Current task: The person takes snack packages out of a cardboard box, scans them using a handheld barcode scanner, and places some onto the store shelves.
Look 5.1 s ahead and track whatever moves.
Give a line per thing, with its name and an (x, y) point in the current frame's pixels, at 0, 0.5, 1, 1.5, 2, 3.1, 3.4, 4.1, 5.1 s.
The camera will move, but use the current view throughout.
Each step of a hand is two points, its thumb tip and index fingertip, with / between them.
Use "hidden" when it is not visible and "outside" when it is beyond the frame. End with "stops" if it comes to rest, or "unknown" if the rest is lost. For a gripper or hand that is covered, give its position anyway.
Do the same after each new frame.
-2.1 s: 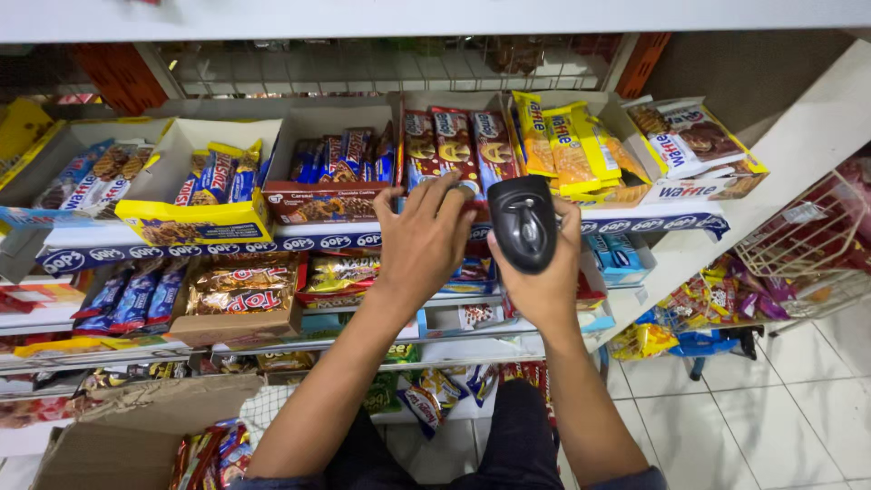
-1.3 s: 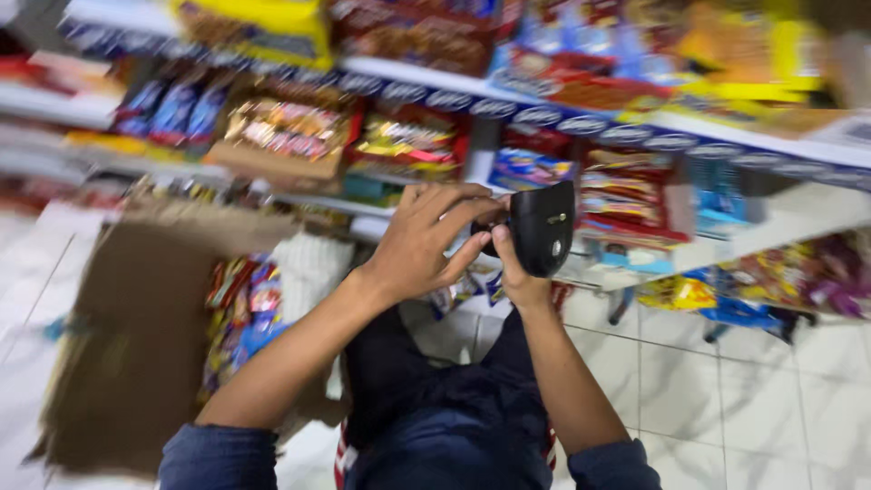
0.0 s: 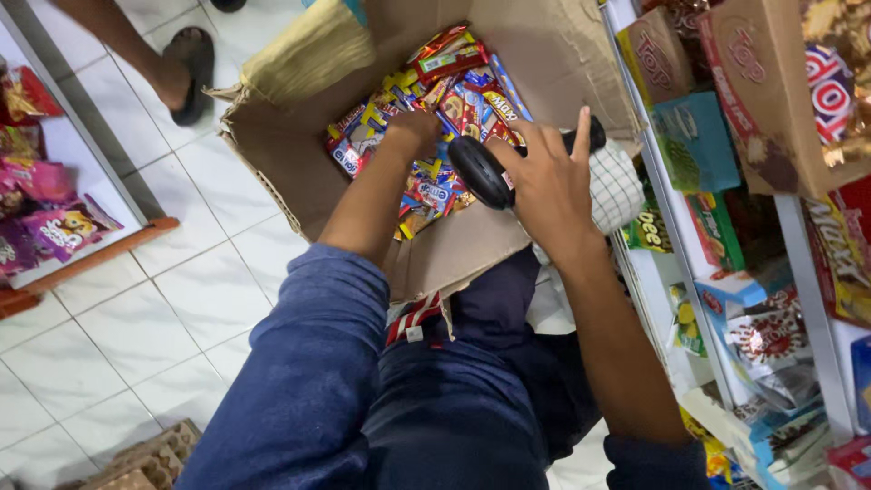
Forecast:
black handheld barcode scanner: (483, 170) (488, 182) (492, 172) (625, 232) (676, 326) outside outside (675, 487) (682, 461)
white checkered cloth: (610, 188) (610, 188) (610, 188) (598, 194) (640, 270) (657, 471) (667, 450) (687, 428) (640, 388)
dark red and blue Emoji wafer pack: hidden hidden hidden (530, 97) (645, 233) (742, 462) (741, 446) (704, 421) (671, 408)
red and blue Emoji wafer pack: hidden hidden hidden (506, 69) (608, 197) (732, 436) (700, 420) (669, 414) (675, 386)
left hand: (430, 148)/(430, 138) (484, 160)/(461, 129) (474, 148)/(462, 133) (481, 138)/(495, 89) (586, 269)/(604, 209) (695, 458)/(719, 438) (669, 445)/(692, 421) (664, 439)/(688, 405) (670, 420)/(684, 402)
right hand: (508, 167)/(490, 144) (516, 180)/(500, 165) (517, 178)/(496, 153) (597, 232)/(644, 204) (621, 294)/(662, 297) outside/(680, 485) (656, 475)/(683, 481) (655, 467)/(689, 477) (652, 442)/(682, 442)

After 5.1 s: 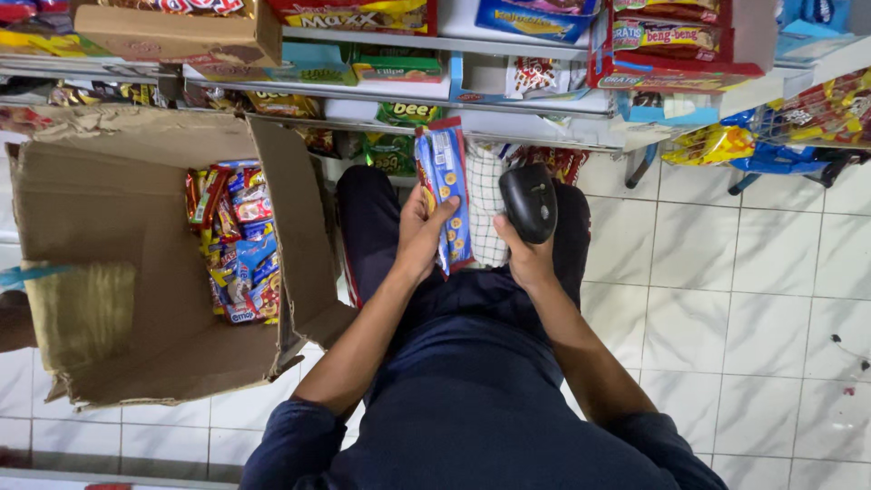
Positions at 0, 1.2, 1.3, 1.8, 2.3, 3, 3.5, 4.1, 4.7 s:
black handheld barcode scanner: (528, 201) (331, 155) (306, 155) (439, 166) (520, 179) (455, 208) (478, 195) (497, 182) (448, 213)
white checkered cloth: (486, 201) (248, 192) (242, 196) (272, 186) stops
dark red and blue Emoji wafer pack: (449, 195) (148, 245) (156, 243) (340, 219) (451, 223) (401, 221) (420, 231) (441, 214) (413, 212)
red and blue Emoji wafer pack: (426, 184) (145, 250) (160, 247) (336, 207) (430, 217) (390, 213) (409, 214) (407, 219) (413, 226)
left hand: (455, 200)/(452, 181) (216, 247)/(187, 249) (225, 240)/(187, 246) (376, 222)/(363, 202) (462, 233)/(449, 200) (419, 229)/(402, 210) (433, 234)/(425, 210) (424, 222)/(431, 214) (429, 224)/(436, 221)
right hand: (496, 220)/(513, 193) (311, 189)/(336, 162) (289, 187)/(305, 168) (413, 191)/(418, 169) (479, 205)/(498, 176) (451, 235)/(452, 204) (445, 223)/(456, 205) (463, 207)/(478, 180) (438, 240)/(443, 216)

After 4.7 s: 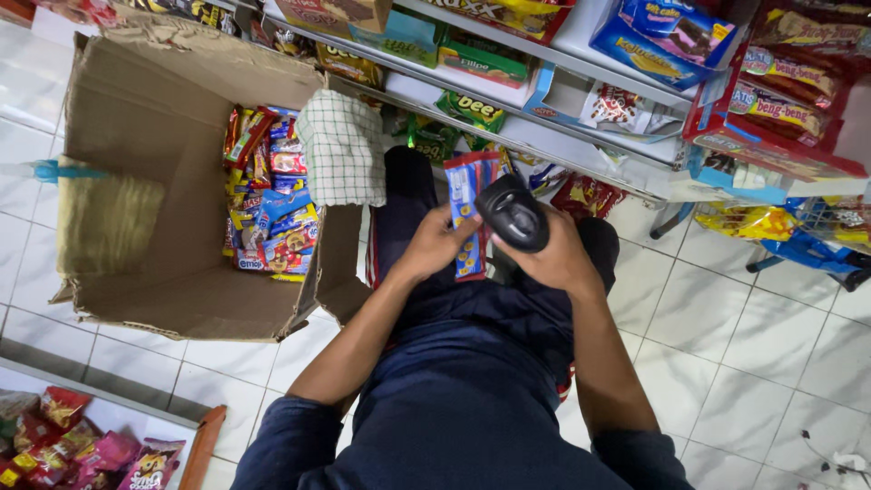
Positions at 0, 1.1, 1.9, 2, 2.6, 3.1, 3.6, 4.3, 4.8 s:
black handheld barcode scanner: (513, 214) (596, 186) (759, 189) (840, 168) outside outside outside outside outside
dark red and blue Emoji wafer pack: (480, 204) (562, 165) (850, 96) outside hidden hidden hidden hidden hidden
red and blue Emoji wafer pack: (463, 215) (497, 176) (682, 53) (753, 3) outside outside outside outside outside
left hand: (481, 217)/(486, 217) (516, 186)/(531, 167) (699, 108)/(724, 56) (721, 62)/outside outside outside outside outside outside
right hand: (496, 239)/(506, 215) (547, 194)/(565, 182) (673, 188)/(713, 158) (735, 159)/(794, 132) outside outside outside outside outside

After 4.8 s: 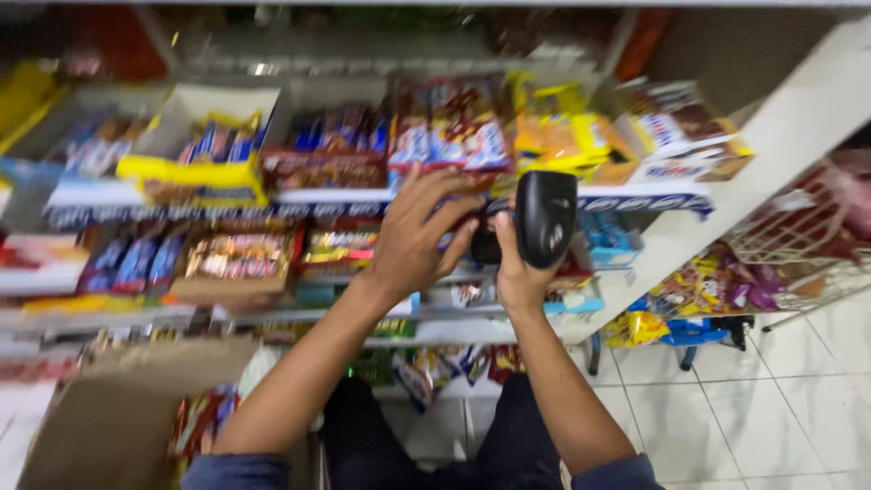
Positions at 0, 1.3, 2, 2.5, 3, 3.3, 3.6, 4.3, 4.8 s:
black handheld barcode scanner: (543, 218) (218, 486) (200, 481) (203, 476) (202, 472) (188, 464) (148, 422) (296, 372) (297, 391)
white checkered cloth: (261, 370) (261, 370) (261, 370) (261, 370) (261, 370) (261, 370) (261, 370) (288, 399) (284, 412)
red and blue Emoji wafer pack: hidden (229, 446) (229, 446) (229, 446) (229, 446) (234, 433) (197, 458) (218, 430) (239, 376)
red and blue Emoji wafer pack: hidden hidden hidden hidden hidden hidden (176, 446) (188, 432) (227, 447)
left hand: (472, 226)/(477, 203) outside outside (235, 467)/(223, 459) (239, 449)/(235, 443) (225, 464)/(220, 438) (195, 443)/(192, 433) (221, 436)/(213, 424) (235, 438)/(233, 409)
right hand: (502, 221)/(518, 201) (246, 457)/(232, 470) (219, 464)/(206, 470) (222, 455)/(204, 469) (216, 458)/(201, 466) (211, 450)/(186, 456) (147, 454)/(162, 422) (275, 405)/(288, 382) (274, 430)/(275, 405)

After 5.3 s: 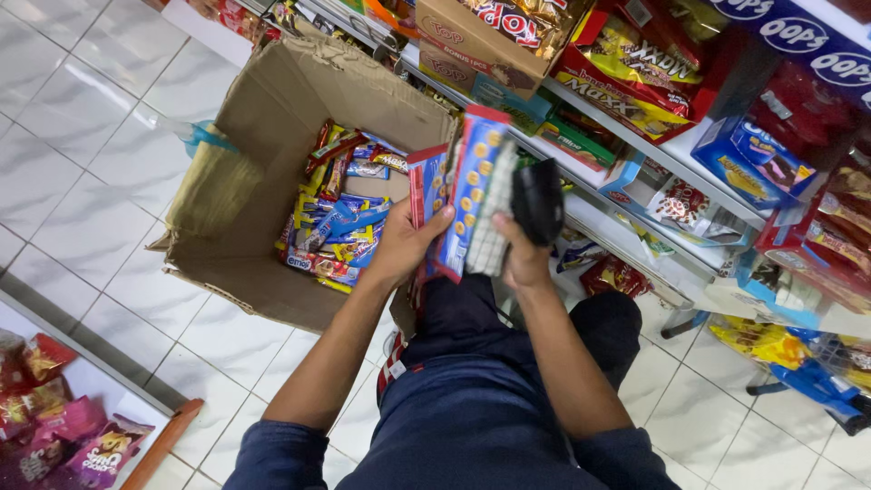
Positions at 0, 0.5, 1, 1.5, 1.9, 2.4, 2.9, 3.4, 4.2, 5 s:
black handheld barcode scanner: (536, 201) (551, 207) (481, 231) (492, 226) (466, 232) (502, 183) (500, 167) (496, 163) (531, 234) (605, 255)
white checkered cloth: (495, 211) (495, 195) (466, 176) (467, 215) (451, 184) (444, 182) (444, 189) (437, 176) (469, 167) (469, 167)
red and blue Emoji wafer pack: (471, 191) (445, 185) (458, 144) (448, 177) (434, 206) (389, 207) (402, 224) (377, 211) (483, 230) (567, 220)
red and blue Emoji wafer pack: (427, 201) (401, 190) (441, 178) (439, 190) (403, 170) (343, 164) (380, 176) (346, 161) (448, 183) (533, 218)
left hand: (452, 210)/(455, 191) (435, 202)/(435, 186) (415, 176)/(465, 164) (447, 193)/(454, 178) (437, 180)/(427, 169) (351, 165)/(362, 159) (386, 172)/(401, 179) (341, 160)/(371, 161) (490, 202)/(481, 190) (566, 236)/(564, 214)
right hand: (495, 219)/(503, 180) (504, 218)/(526, 189) (461, 247)/(486, 189) (467, 244)/(486, 200) (453, 251)/(475, 197) (472, 205)/(489, 176) (471, 191)/(483, 164) (476, 192)/(484, 160) (489, 256)/(505, 230) (566, 262)/(585, 243)

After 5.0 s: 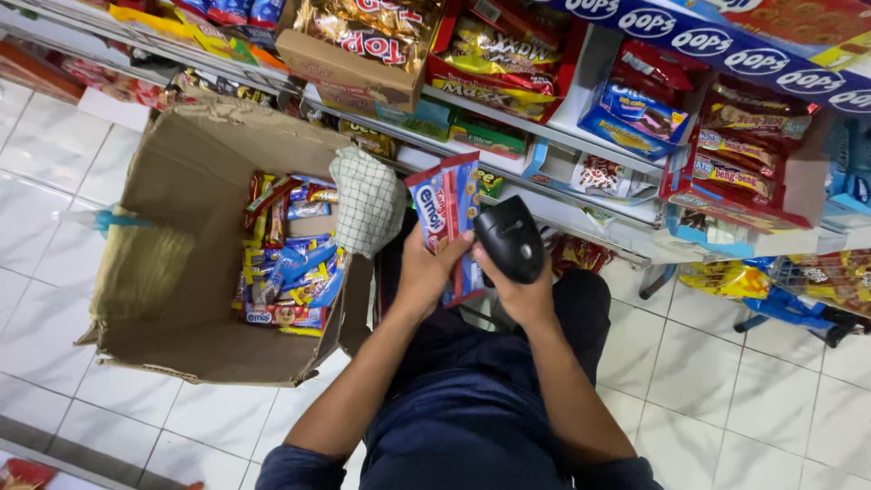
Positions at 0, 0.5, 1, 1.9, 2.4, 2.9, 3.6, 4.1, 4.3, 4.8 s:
black handheld barcode scanner: (509, 238) (534, 231) (552, 228) (514, 257) (532, 258) (585, 252) (554, 272) (567, 242) (548, 258) (529, 274)
red and blue Emoji wafer pack: (464, 218) (430, 199) (443, 206) (416, 238) (423, 230) (412, 232) (440, 227) (436, 230) stops
red and blue Emoji wafer pack: (435, 225) (415, 234) (428, 243) (448, 236) (455, 240) (486, 239) (472, 228) (460, 202) (442, 193) (450, 195)
left hand: (468, 232)/(463, 212) (432, 216)/(428, 208) (442, 221)/(442, 216) (463, 227)/(467, 233) (457, 220)/(460, 213) (444, 242)/(441, 210) (477, 238)/(479, 222) (486, 242)/(476, 227) (474, 228)/(460, 216) (481, 230)/(469, 218)
right hand: (476, 255)/(489, 232) (494, 248)/(504, 229) (513, 248)/(527, 225) (493, 283)/(499, 266) (494, 279)/(506, 261) (537, 265)/(558, 251) (520, 280)/(530, 259) (530, 249)/(538, 245) (522, 274)/(525, 267) (504, 291)/(509, 289)

